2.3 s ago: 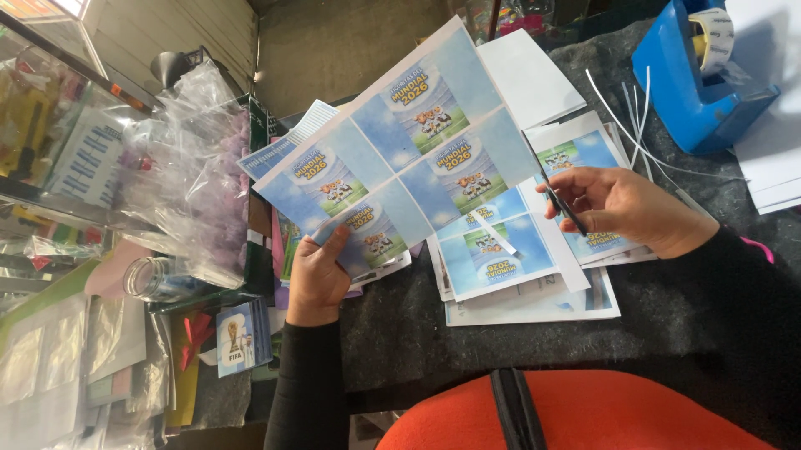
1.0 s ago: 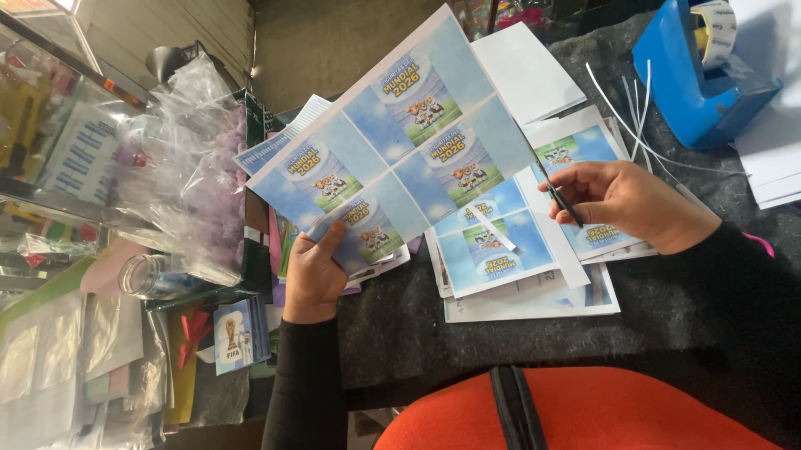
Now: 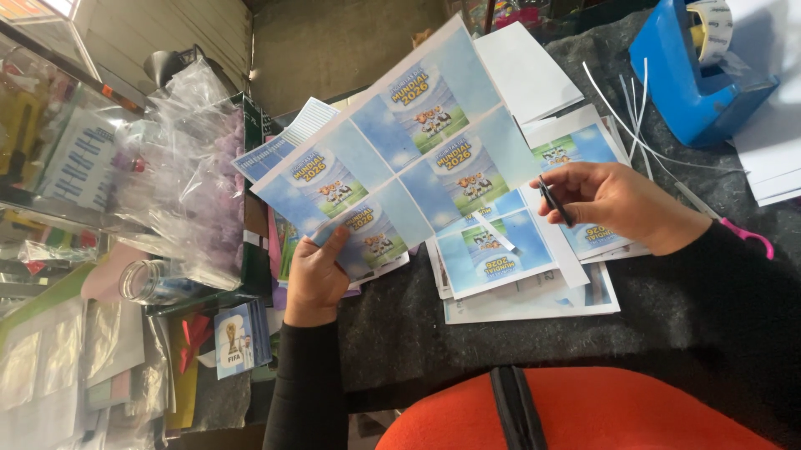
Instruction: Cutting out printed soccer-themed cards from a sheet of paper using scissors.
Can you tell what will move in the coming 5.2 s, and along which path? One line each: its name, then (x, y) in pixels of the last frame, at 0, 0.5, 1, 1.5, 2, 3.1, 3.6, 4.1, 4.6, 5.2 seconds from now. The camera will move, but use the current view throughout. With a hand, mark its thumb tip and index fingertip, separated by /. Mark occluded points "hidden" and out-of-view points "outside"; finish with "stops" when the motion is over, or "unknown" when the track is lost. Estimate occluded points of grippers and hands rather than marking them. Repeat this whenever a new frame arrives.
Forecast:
printed sheet of four soccer cards: (397, 175) (404, 182) (401, 179) (401, 179) (402, 179) (409, 186) (406, 184) (404, 183) (404, 182) (417, 192)

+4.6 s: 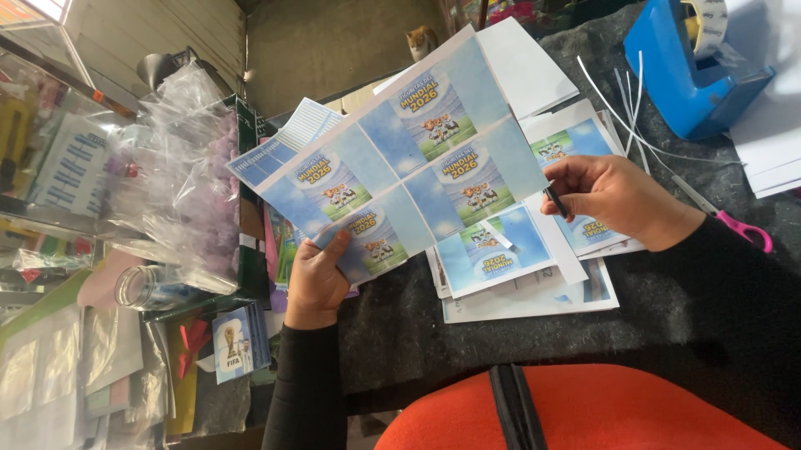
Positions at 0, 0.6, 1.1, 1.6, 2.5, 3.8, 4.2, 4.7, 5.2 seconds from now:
printed sheet of four soccer cards: (399, 180) (413, 189) (414, 190) (415, 190) (418, 200) (430, 215) (436, 225) stops
black-handled scissors: (548, 188) (544, 170) (545, 172) (547, 172) (547, 180) (551, 176) (547, 159) (547, 158) (571, 134)
left hand: (342, 232)/(347, 215) (349, 235)/(352, 217) (349, 237)/(351, 216) (352, 239)/(354, 219) (343, 232)/(346, 217) (352, 238)/(356, 223) (357, 240)/(361, 228) stops
right hand: (555, 201)/(538, 184) (555, 207)/(534, 176) (552, 203)/(534, 182) (553, 200)/(536, 182) (554, 204)/(534, 184) (555, 199)/(538, 177) (557, 197)/(540, 171) (554, 193)/(540, 175) (568, 174)/(556, 145)

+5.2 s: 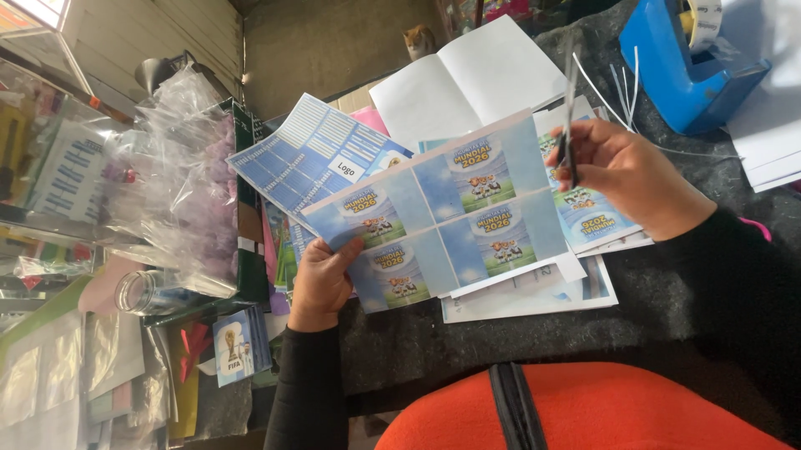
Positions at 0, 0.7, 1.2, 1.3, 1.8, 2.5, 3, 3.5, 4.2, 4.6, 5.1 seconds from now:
printed sheet of four soccer cards: (436, 225) (466, 229) (456, 164) (458, 151) (396, 141) (373, 140) (381, 140) stops
black-handled scissors: (567, 131) (483, 168) (563, 68) (567, 68) (551, 140) (534, 195) (529, 200) stops
left hand: (356, 241)/(360, 229) (385, 226)/(396, 212) (383, 230)/(416, 206) (425, 215)/(436, 203) (376, 198)/(381, 190) (359, 195)/(363, 190) (366, 197)/(370, 191) stops
right hand: (565, 171)/(553, 142) (518, 177)/(488, 126) (547, 116)/(556, 77) (548, 118)/(561, 80) (566, 177)/(547, 157) (552, 230)/(532, 209) (544, 232)/(529, 213) stops

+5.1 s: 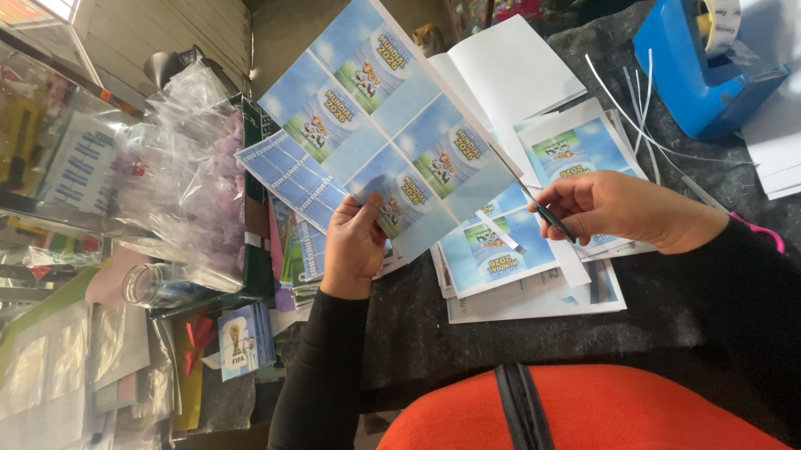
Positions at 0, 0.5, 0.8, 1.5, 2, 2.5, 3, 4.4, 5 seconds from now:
printed sheet of four soccer cards: (389, 140) (384, 138) (383, 140) (383, 141) (405, 147) (405, 148) (404, 147) (430, 157) (429, 157)
left hand: (372, 196)/(377, 188) (369, 195)/(372, 192) (369, 196)/(371, 194) (368, 196)/(371, 192) (385, 200)/(390, 193) (386, 200)/(390, 192) (385, 200)/(389, 195) (401, 211)/(408, 200) (401, 211)/(408, 200)
right hand: (546, 232)/(532, 212) (551, 225)/(534, 210) (556, 222)/(534, 210) (552, 219)/(535, 209) (545, 219)/(526, 197) (545, 215)/(530, 197) (547, 211)/(532, 195) (545, 216)/(527, 192) (543, 207)/(528, 196)

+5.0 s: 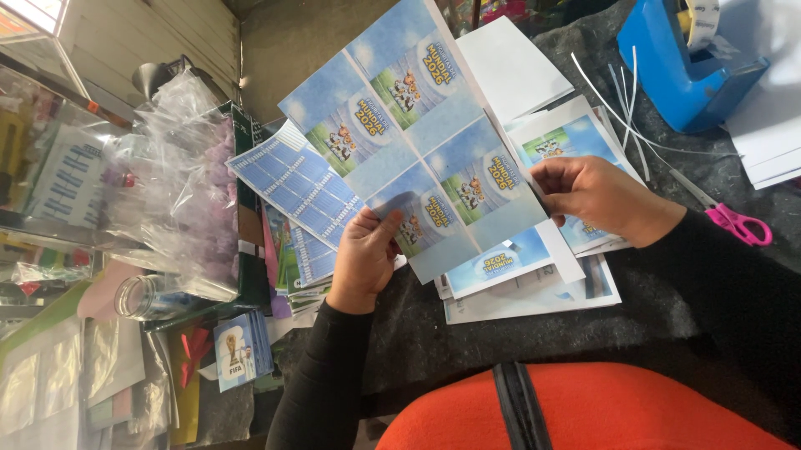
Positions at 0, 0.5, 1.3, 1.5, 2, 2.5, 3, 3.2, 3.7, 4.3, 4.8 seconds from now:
printed sheet of four soccer cards: (421, 159) (419, 173) (416, 177) stops
black-handled scissors: (534, 189) (533, 193) (529, 203) stops
left hand: (395, 213)/(401, 202) (383, 209)/(383, 193) (377, 207)/(377, 192) (376, 207)/(375, 191) (375, 207)/(376, 193) (376, 206)/(378, 192) (376, 206)/(377, 192) (376, 207)/(377, 192) (375, 206)/(379, 192) stops
right hand: (536, 205)/(520, 194) (536, 212)/(520, 199) (536, 233)/(511, 197) (538, 227)/(515, 200) (535, 221)/(516, 204) (533, 220)/(515, 205) (537, 231)/(514, 206) (535, 229)/(513, 204) (532, 222)/(515, 206) stops

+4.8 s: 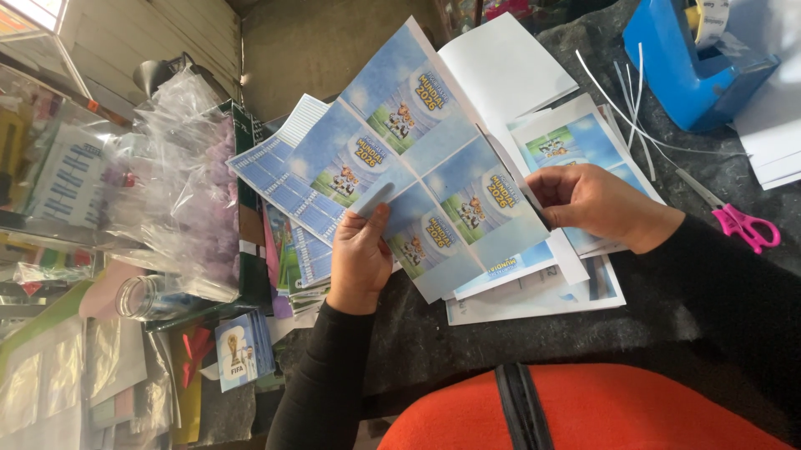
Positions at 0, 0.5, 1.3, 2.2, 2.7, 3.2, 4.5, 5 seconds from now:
printed sheet of four soccer cards: (419, 179) (420, 178) (432, 185) (433, 186) (434, 185) (440, 190) (453, 198) (459, 204)
black-handled scissors: (529, 200) (530, 199) (531, 192) (529, 188) (531, 188) (531, 184) (535, 180) (535, 178)
left hand: (380, 206)/(385, 191) (381, 206)/(386, 190) (391, 210)/(395, 197) (392, 211)/(397, 196) (393, 211)/(397, 197) (399, 212)/(404, 197) (409, 216)/(416, 203) (415, 220)/(422, 205)
right hand: (533, 220)/(513, 198) (532, 214)/(517, 201) (531, 217)/(512, 191) (532, 210)/(514, 192) (533, 208)/(514, 191) (532, 210)/(515, 185) (537, 199)/(520, 180) (535, 198)/(519, 176)

